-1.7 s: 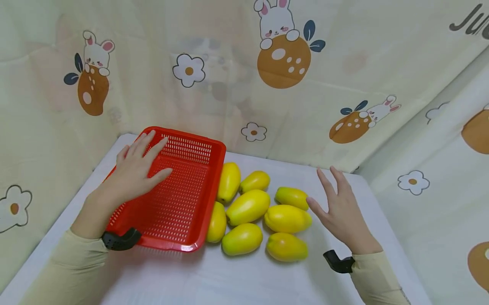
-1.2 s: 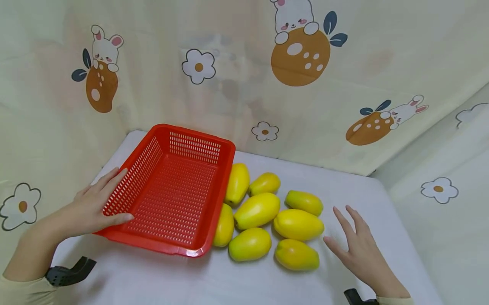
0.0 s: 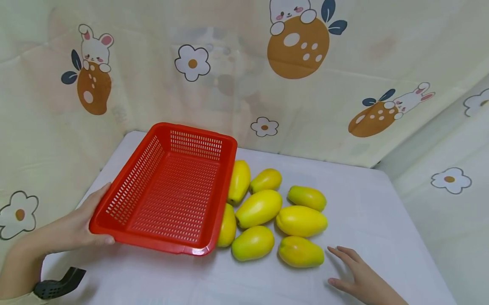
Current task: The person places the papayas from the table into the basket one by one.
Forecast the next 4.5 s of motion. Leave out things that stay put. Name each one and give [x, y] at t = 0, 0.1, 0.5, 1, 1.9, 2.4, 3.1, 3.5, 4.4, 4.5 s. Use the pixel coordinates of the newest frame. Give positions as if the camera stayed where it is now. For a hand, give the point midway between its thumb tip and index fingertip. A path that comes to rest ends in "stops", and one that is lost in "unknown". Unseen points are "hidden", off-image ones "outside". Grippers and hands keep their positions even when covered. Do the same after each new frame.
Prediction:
red plastic basket: [171, 187] [173, 186] [180, 182] [189, 177] stops
small yellow papaya: [301, 252] [301, 252] [301, 252] [301, 252] [299, 262] [297, 262] [300, 257] [302, 252] [295, 237] [292, 234]
left hand: [128, 207] [131, 206] [139, 201] [151, 195] [155, 187] stops
right hand: [332, 261] [331, 261] [325, 252] [318, 249] [292, 259] [291, 258] [295, 252] [297, 245] [292, 230] [289, 228]

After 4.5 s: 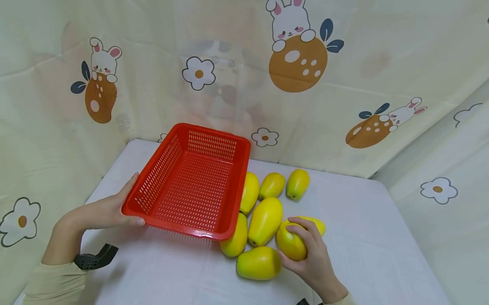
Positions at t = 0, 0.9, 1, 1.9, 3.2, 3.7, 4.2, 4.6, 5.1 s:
small yellow papaya: [293, 241] [265, 227] [260, 225] [236, 209] [205, 212] [209, 207] [209, 204] [205, 208] [202, 204]
right hand: [289, 236] [262, 223] [257, 222] [234, 207] [205, 211] [206, 218] [200, 215] [204, 207] [261, 196]

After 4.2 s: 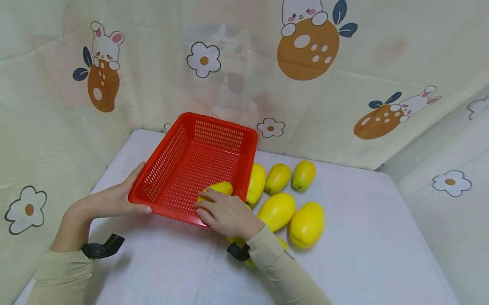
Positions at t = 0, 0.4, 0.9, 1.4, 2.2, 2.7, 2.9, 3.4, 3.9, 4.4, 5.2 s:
plump yellow papaya: [306, 225] [306, 225] [306, 225] [306, 225] [306, 225] [306, 226] [305, 225] [305, 226] [312, 225] [320, 222] [353, 213]
right hand: [205, 206] [210, 199] [268, 187] [334, 195] [317, 209] [309, 220] [306, 222] [307, 219] [316, 218] [328, 213] [370, 204]

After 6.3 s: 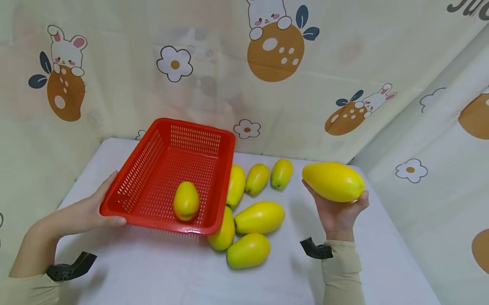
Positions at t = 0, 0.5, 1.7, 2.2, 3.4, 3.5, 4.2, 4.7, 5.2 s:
plump yellow papaya: [334, 181] [332, 176] [298, 168] [271, 176] [205, 205] [204, 205] [181, 184] stops
right hand: [352, 174] [348, 170] [318, 162] [287, 169] [211, 208] [211, 207] [209, 205] [237, 184] [247, 186]

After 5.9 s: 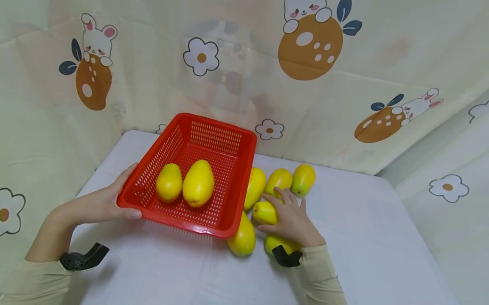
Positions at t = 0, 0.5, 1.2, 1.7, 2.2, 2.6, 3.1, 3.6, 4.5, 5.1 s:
long yellow papaya: [274, 214] [273, 214] [274, 213] [276, 208] [278, 205] [280, 200] [281, 194] [286, 189] [277, 186] [269, 184]
right hand: [268, 208] [270, 211] [272, 210] [277, 205] [281, 201] [281, 197] [284, 190] [291, 185] [289, 181] [284, 184]

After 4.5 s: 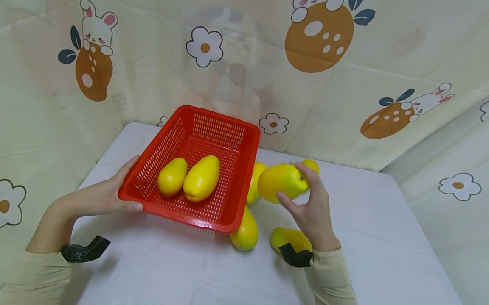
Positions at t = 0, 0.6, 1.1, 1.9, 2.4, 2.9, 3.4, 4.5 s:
long yellow papaya: [283, 183] [275, 181] [255, 181] [225, 202] [219, 204] [217, 204] [213, 199] [210, 195]
right hand: [293, 177] [289, 181] [274, 188] [239, 207] [230, 211] [229, 211] [226, 216] [251, 204]

